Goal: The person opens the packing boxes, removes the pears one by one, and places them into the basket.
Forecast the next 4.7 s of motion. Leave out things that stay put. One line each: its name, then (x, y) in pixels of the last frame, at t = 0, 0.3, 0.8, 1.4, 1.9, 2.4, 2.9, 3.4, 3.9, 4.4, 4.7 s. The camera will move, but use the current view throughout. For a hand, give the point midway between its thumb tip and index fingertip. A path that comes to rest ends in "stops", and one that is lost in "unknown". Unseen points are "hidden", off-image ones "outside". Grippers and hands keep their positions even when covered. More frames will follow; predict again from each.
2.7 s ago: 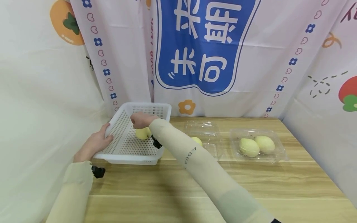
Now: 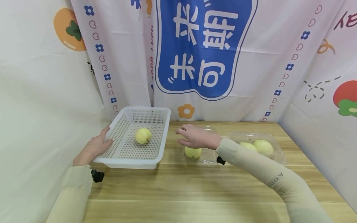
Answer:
yellow pear: (193, 151) (193, 151) (191, 151) (191, 151) (191, 149) (192, 150) (192, 150) (193, 146) (184, 134) (167, 133) (160, 132)
right hand: (172, 137) (175, 141) (179, 147) (180, 147) (180, 150) (181, 153) (181, 154) (183, 150) (174, 138) (157, 135) (149, 134)

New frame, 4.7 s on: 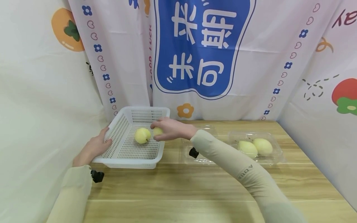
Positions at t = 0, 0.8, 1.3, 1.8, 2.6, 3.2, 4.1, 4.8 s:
yellow pear: (159, 132) (143, 137) (142, 143) (142, 147) (144, 151) stops
left hand: (106, 133) (106, 133) (106, 132) (106, 132) (106, 132) (106, 133) (105, 133) (113, 124)
right hand: (148, 134) (133, 139) (131, 145) (130, 150) (130, 154) (130, 147) (142, 139) (163, 136)

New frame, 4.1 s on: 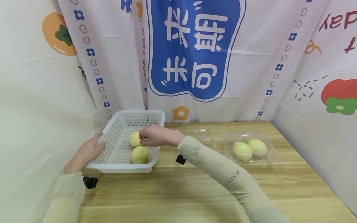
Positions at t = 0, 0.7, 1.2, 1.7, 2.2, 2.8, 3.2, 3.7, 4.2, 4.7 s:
left hand: (99, 137) (107, 128) (135, 127) (156, 130) (177, 131) (202, 136) (211, 139) (216, 139) (220, 142) (222, 144)
right hand: (137, 143) (158, 139) (181, 133) (197, 130) (219, 115) (235, 122) (242, 129) (241, 136) (239, 141) (243, 153)

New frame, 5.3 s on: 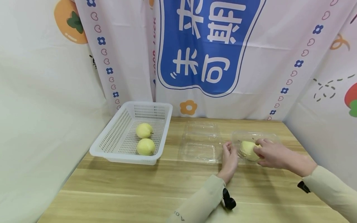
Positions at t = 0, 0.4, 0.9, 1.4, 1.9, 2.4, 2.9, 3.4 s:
right hand: (255, 160) (251, 159) (249, 159) stops

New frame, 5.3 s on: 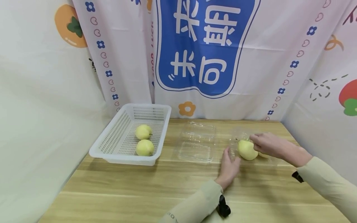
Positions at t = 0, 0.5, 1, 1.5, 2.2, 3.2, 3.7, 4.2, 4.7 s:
clear plastic clamshell box: (255, 147) (253, 144) (258, 144) (257, 142) (255, 140) (252, 146) stops

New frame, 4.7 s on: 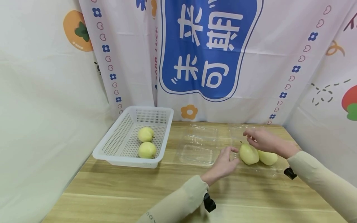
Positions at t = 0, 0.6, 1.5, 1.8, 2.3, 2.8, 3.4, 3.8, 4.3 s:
yellow pear: (249, 154) (249, 154) (248, 155) (248, 155) (248, 155) (247, 155) (247, 153) (247, 150) (243, 136)
left hand: (234, 156) (224, 153) (179, 131) (162, 125) (131, 121) (114, 124) (105, 128) stops
right hand: (240, 138) (237, 143) (235, 149) (235, 151) (234, 152) (234, 153) (234, 152) (234, 149) (230, 135)

